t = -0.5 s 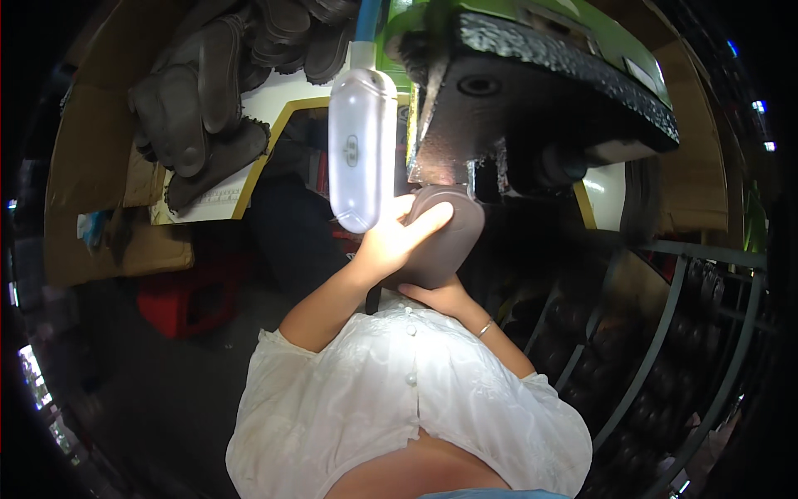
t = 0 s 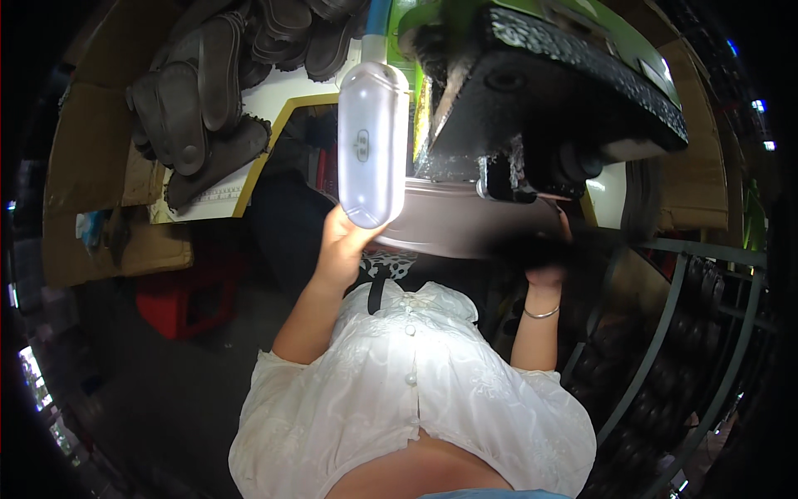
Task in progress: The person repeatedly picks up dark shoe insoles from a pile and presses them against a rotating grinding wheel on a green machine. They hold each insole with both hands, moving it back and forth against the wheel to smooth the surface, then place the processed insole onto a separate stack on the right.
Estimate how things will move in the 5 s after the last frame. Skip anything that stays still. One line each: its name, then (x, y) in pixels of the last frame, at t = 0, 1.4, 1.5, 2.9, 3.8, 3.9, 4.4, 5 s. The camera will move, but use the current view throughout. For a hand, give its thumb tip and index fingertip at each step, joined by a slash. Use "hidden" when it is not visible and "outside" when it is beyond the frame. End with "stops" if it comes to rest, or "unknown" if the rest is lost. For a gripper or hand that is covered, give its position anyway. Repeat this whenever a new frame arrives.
dark brown shoe insole: (459, 221) (486, 221) (474, 221) (457, 214) hidden hidden hidden hidden
dark brown shoe insole: (221, 72) (221, 72) (221, 72) (221, 72) (221, 72) (221, 72) (245, 99) (454, 236)
left hand: (379, 215)/(385, 192) (413, 219)/(420, 210) (397, 220)/(404, 209) (401, 206)/(395, 192) (322, 169)/(310, 156) (263, 141)/(235, 132) (263, 132)/(224, 127) (473, 216)/(465, 197)
right hand: (539, 238)/(541, 203) (577, 199)/(570, 180) (568, 196)/(554, 175) (552, 185)/(541, 172) (534, 121)/(542, 107) (515, 143)/(524, 132) (483, 189)/(490, 174) (424, 272)/(424, 254)

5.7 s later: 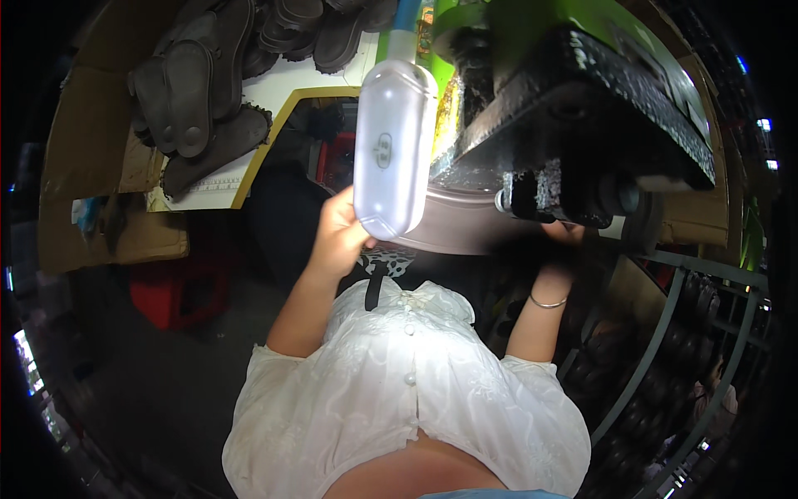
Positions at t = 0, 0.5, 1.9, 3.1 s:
dark brown shoe insole: (459, 221) (416, 226) (413, 230) (443, 205)
left hand: (385, 205)/(388, 196) (355, 250)/(364, 233) (367, 264)/(372, 235) (378, 222)/(377, 196)
right hand: (543, 216)/(556, 187) (443, 211)/(451, 186) (439, 212)/(461, 166) (517, 183)/(535, 147)

